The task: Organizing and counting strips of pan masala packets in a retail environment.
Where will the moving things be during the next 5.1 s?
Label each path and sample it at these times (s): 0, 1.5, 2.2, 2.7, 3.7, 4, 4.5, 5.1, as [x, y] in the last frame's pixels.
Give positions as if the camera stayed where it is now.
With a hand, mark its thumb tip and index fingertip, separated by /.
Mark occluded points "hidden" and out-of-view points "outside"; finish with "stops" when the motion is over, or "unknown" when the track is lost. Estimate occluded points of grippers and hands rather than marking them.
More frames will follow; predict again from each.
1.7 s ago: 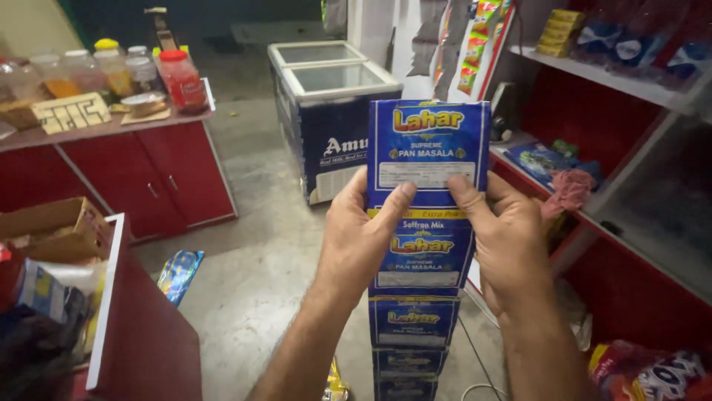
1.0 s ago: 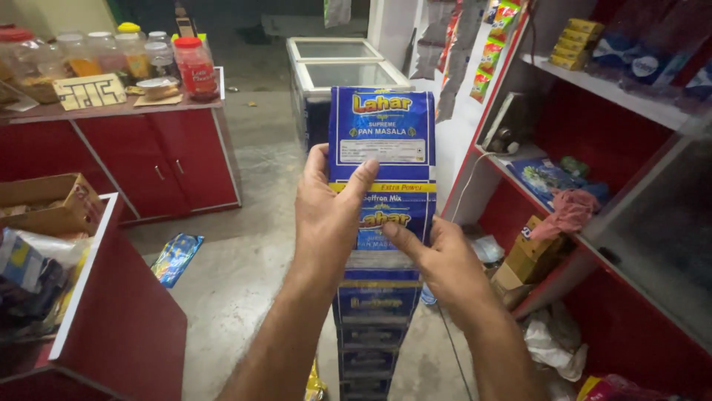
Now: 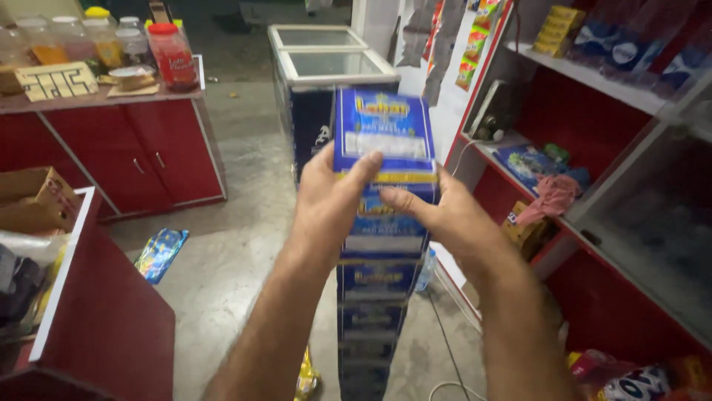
strip of blue Lahar pan masala packets: [380, 239] [359, 241] [320, 205] [323, 211] [326, 187] [331, 177] [327, 170] [310, 166]
left hand: [377, 155]/[377, 146] [334, 144]/[340, 146] [305, 135]/[315, 137] [316, 147]/[318, 141] [313, 113]/[313, 109] [320, 118]/[320, 115] [311, 112]/[311, 111] [298, 112]/[310, 117]
right hand: [385, 190]/[387, 172] [359, 160]/[356, 151] [325, 146]/[334, 139] [342, 144]/[338, 140] [335, 135]/[339, 123] [342, 113]/[344, 104] [334, 101]/[342, 88] [318, 89]/[352, 69]

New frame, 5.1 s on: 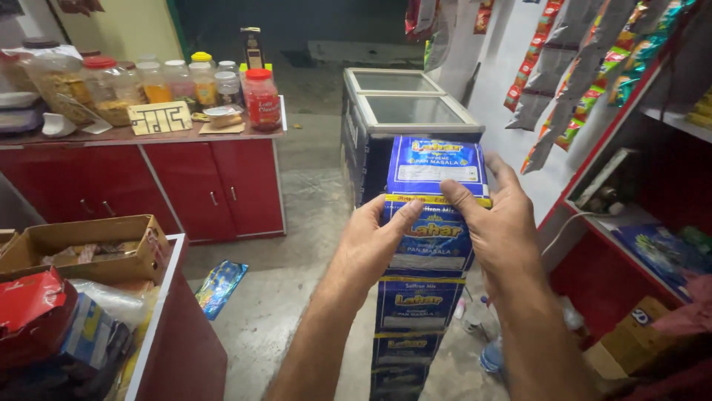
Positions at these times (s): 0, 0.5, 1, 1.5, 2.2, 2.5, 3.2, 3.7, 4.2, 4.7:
strip of blue Lahar pan masala packets: [423, 265] [387, 252] [376, 233] [353, 204] [301, 168] [283, 148] [294, 148] [290, 147] [273, 126] [268, 132]
left hand: [418, 203]/[424, 204] [375, 156]/[377, 171] [359, 135]/[357, 155] [334, 122]/[335, 131] [281, 88]/[286, 97] [261, 75]/[261, 80] [255, 50]/[261, 57] [274, 75]/[275, 78] [242, 31]/[245, 34] [232, 10]/[240, 24]
right hand: [447, 181]/[480, 153] [400, 171]/[412, 138] [390, 150]/[384, 140] [369, 111]/[362, 106] [315, 78]/[317, 66] [295, 63]/[296, 52] [289, 53]/[296, 48] [302, 44]/[313, 28] [267, 53]/[282, 36] [259, 35]/[280, 13]

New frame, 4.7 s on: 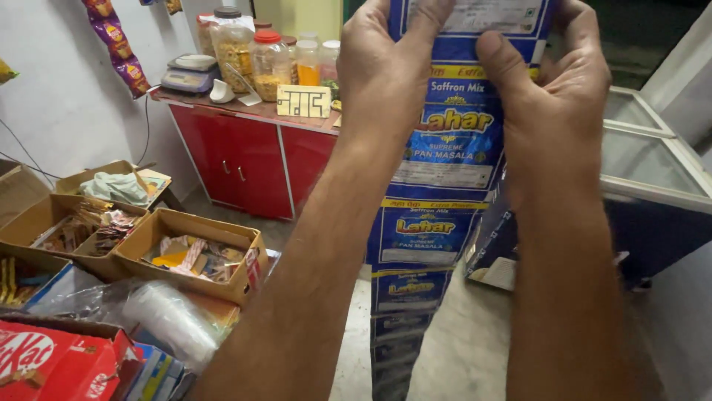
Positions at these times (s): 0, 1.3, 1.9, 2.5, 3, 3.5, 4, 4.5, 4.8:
strip of blue Lahar pan masala packets: [434, 187] [404, 124] [424, 84] [420, 81] [412, 85] [406, 90] [401, 98] [397, 99] [393, 103]
left hand: outside/[444, 10] [408, 10]/[413, 31] outside outside/[430, 3] [413, 0]/[422, 8] [412, 8]/[413, 6] [403, 7]/[409, 24] [387, 10]/[396, 34] [387, 14]/[390, 33]
right hand: [486, 35]/outside [439, 17]/[445, 21] outside/[477, 1] [451, 5]/outside [441, 7]/outside [437, 10]/[449, 7] [428, 12]/[442, 4] [425, 14]/[420, 18] [425, 17]/[430, 16]

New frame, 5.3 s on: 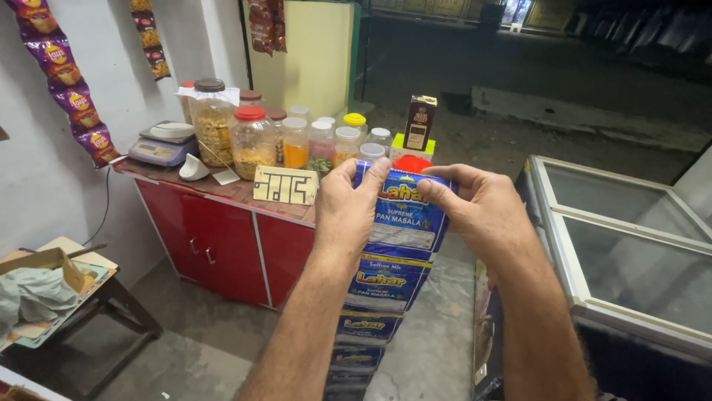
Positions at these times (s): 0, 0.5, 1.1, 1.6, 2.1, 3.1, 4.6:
strip of blue Lahar pan masala packets: [380, 281] [383, 278] [387, 278] [391, 275] [389, 270] [381, 282] [401, 260]
left hand: [386, 158]/[390, 172] [390, 166]/[387, 184] [398, 177]/[368, 163] [406, 179]/[395, 181] [404, 177]/[394, 183] [405, 181]/[382, 171] [404, 184]/[382, 185]

